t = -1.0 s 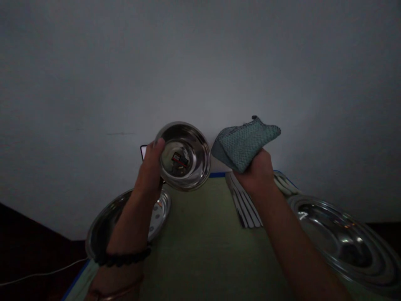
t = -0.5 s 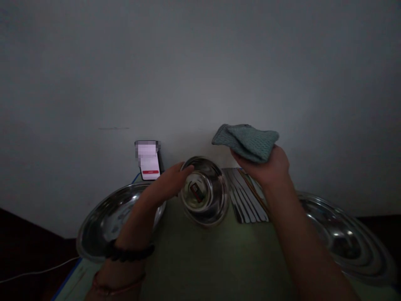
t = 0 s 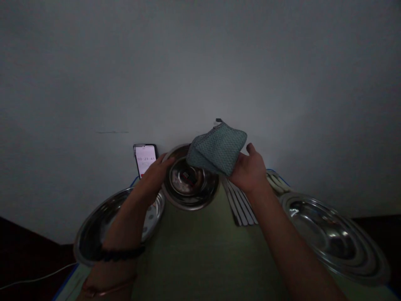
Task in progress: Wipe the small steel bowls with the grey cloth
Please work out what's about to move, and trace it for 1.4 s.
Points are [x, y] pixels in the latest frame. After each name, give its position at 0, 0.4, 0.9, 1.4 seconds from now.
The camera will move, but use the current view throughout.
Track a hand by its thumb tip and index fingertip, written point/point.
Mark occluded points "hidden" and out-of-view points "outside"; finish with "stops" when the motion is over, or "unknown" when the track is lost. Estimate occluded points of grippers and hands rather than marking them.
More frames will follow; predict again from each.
small steel bowl: [190, 177] [192, 174] [192, 169] [193, 174]
grey cloth: [217, 148] [220, 162] [208, 166] [210, 173]
left hand: [179, 157]/[181, 153] [177, 153]/[177, 151] [172, 155]/[172, 152] [176, 157]/[177, 157]
right hand: [242, 139]/[225, 141] [219, 156]/[228, 141] [206, 182]/[208, 167] [204, 165]/[203, 166]

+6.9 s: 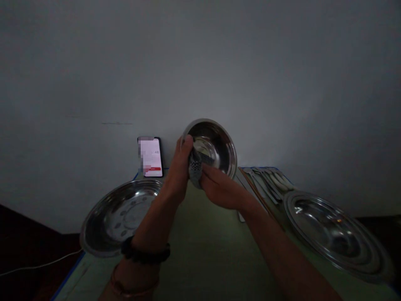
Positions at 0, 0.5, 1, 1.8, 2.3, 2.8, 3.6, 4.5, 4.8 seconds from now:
small steel bowl: [210, 151] [210, 154] [223, 162] [196, 151] [211, 167] [202, 172] [203, 168] [203, 157] [210, 183]
grey cloth: [198, 167] [218, 159] [213, 147] [203, 174] [252, 151] [215, 144] [235, 151] [238, 150] [233, 157]
left hand: [188, 135]/[198, 133] [198, 136]/[199, 126] [193, 132]/[216, 136] [160, 124]/[187, 133] [172, 134]/[188, 148] [188, 137]/[182, 163] [175, 132]/[173, 158] [163, 130]/[172, 141] [192, 141]/[194, 162]
right hand: [191, 168]/[179, 148] [214, 167]/[213, 148] [197, 168]/[193, 148] [205, 190]/[195, 185] [242, 163]/[236, 164] [225, 148]/[212, 133] [228, 136]/[219, 145] [238, 134]/[227, 138] [229, 144]/[225, 156]

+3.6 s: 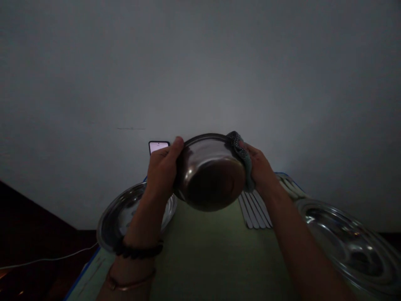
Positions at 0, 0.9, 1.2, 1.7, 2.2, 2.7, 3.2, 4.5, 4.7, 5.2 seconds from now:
small steel bowl: [210, 172] [210, 162] [216, 187] [203, 155] [208, 186] [210, 186] [196, 146] [209, 164] [209, 154] [205, 150]
grey cloth: [242, 156] [245, 156] [240, 162] [242, 160] [232, 161] [240, 166] [231, 171] [246, 162] [246, 164] [242, 166]
left hand: [185, 139]/[182, 163] [174, 136]/[181, 147] [200, 147]/[201, 167] [165, 133]/[174, 146] [193, 143]/[190, 164] [194, 145]/[193, 164] [150, 135]/[161, 144] [170, 132]/[179, 144] [168, 135]/[176, 141] unknown
right hand: [235, 142]/[226, 150] [244, 140]/[233, 144] [235, 150]/[232, 161] [241, 140]/[231, 143] [230, 148]/[222, 154] [231, 151]/[226, 159] [234, 149]/[225, 148] [237, 150]/[233, 151] [236, 151]/[231, 151] unknown

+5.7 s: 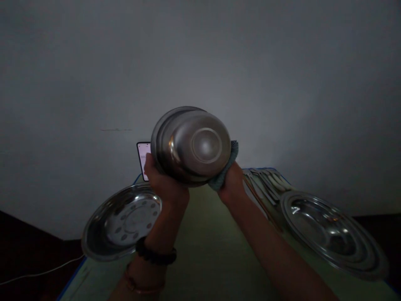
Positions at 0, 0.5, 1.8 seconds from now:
small steel bowl: [191, 146] [190, 156] hidden
grey cloth: [228, 166] [255, 129] [207, 148]
right hand: [224, 150]/[219, 149] [258, 131]/[244, 124] [194, 167]/[207, 138]

